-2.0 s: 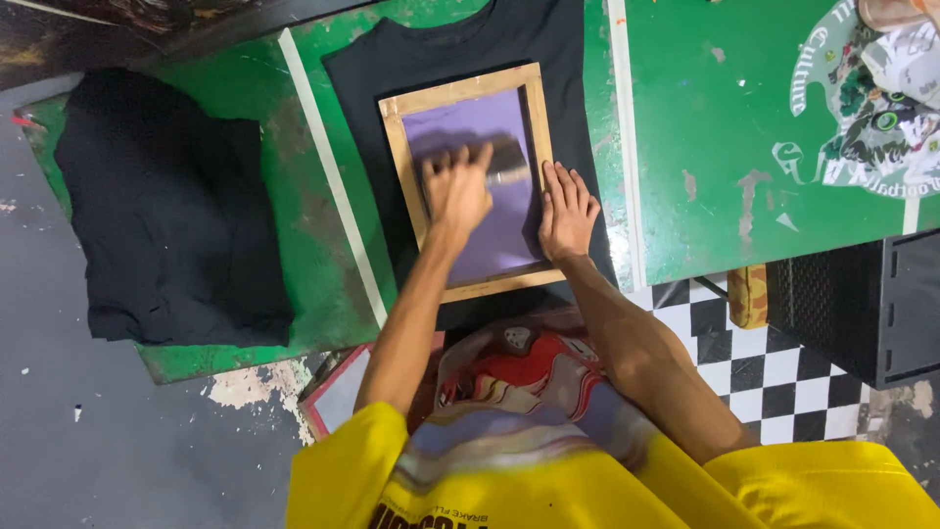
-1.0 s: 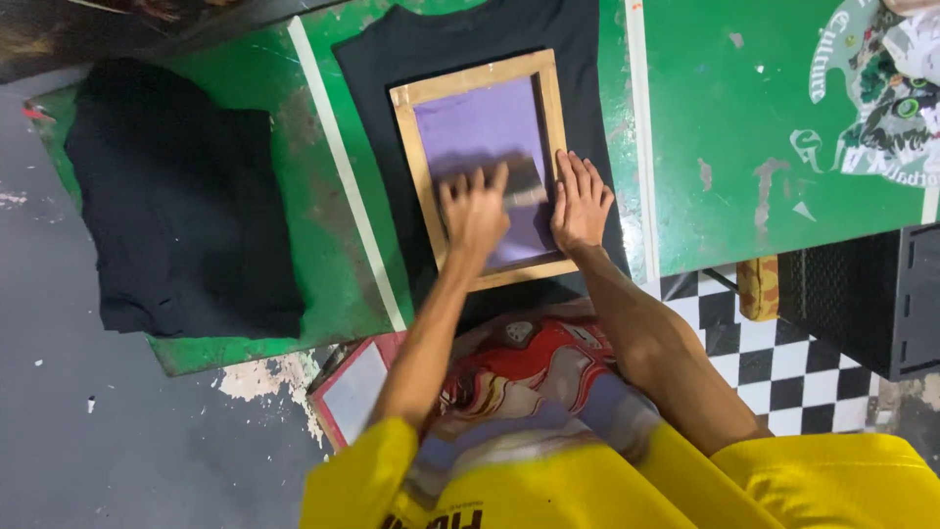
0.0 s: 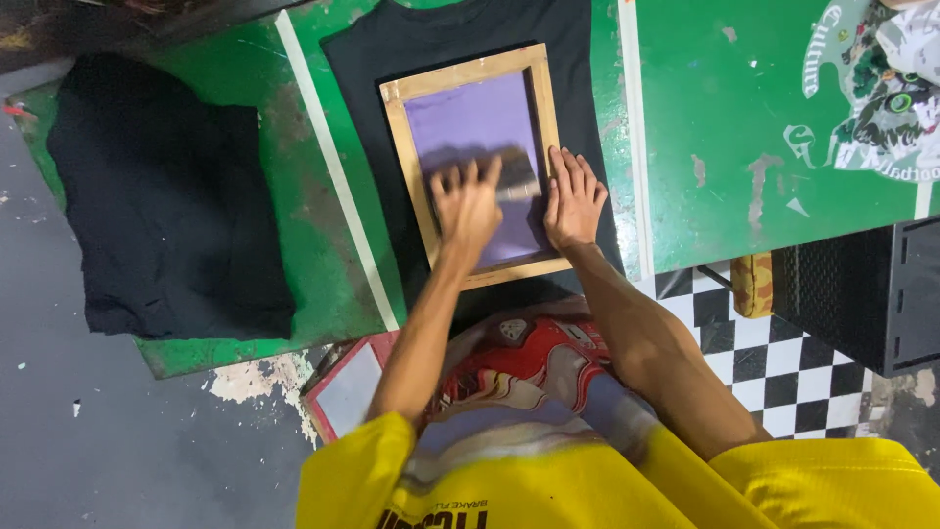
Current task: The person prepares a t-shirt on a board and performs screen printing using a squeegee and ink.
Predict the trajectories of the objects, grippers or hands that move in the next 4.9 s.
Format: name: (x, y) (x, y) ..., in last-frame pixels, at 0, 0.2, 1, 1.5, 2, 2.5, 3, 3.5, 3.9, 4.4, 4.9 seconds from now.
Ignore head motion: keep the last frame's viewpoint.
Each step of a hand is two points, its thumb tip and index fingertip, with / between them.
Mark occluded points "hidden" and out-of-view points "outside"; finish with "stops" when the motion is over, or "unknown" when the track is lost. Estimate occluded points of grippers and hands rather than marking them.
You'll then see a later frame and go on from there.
squeegee with yellow blade: (491, 178) (481, 118) (499, 238) (474, 128) (490, 240) (477, 115) (474, 123) stops
left hand: (491, 210)/(495, 158) (480, 150)/(485, 95) (501, 255)/(502, 208) (474, 158)/(479, 108) (495, 263)/(496, 219) (477, 148)/(486, 91) (477, 233)/(459, 181) (464, 280)/(447, 259) (455, 280)/(450, 262) (462, 295)/(448, 267) (459, 297)/(441, 270)
right hand: (555, 182)/(556, 149) (555, 184)/(556, 151) (552, 184)/(554, 150) (555, 184)/(556, 151) (552, 182)/(553, 149) (555, 187)/(556, 154) (550, 184)/(553, 152) (540, 231)/(551, 187) (556, 272)/(548, 247) (548, 289)/(557, 251) (549, 284)/(560, 248)

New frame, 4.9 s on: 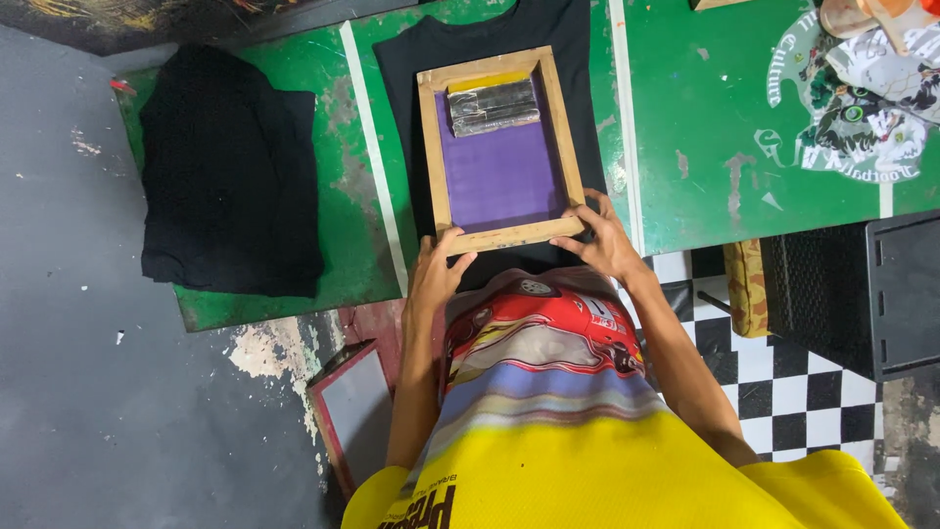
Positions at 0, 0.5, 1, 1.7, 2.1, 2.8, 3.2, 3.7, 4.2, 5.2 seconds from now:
squeegee with yellow blade: (493, 104) (493, 104) (493, 104) (491, 104) (497, 92) (510, 186) (505, 171) (498, 99) (512, 228) (512, 218)
left hand: (473, 254)/(458, 229) (470, 255)/(460, 234) (469, 259)/(464, 235) (481, 147)/(494, 96) (493, 137)/(495, 90) (506, 213)/(512, 181) (501, 211)/(507, 164) (490, 128)/(498, 90) (506, 249)/(514, 220) (507, 243)/(514, 210)
right hand: (555, 244)/(565, 213) (557, 246)/(563, 221) (550, 252)/(551, 218) (556, 161)/(553, 137) (556, 160)/(560, 136) stops

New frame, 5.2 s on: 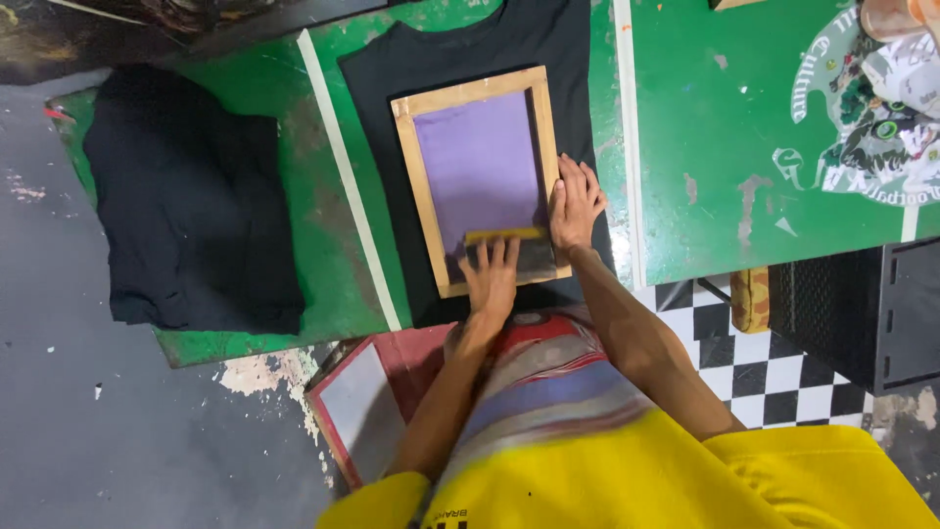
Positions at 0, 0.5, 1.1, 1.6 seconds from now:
squeegee with yellow blade: (510, 254) (494, 151) (508, 255) (487, 150)
left hand: (504, 271)/(511, 236) (491, 181)/(496, 128) (507, 277)/(510, 237) (488, 186)/(487, 132)

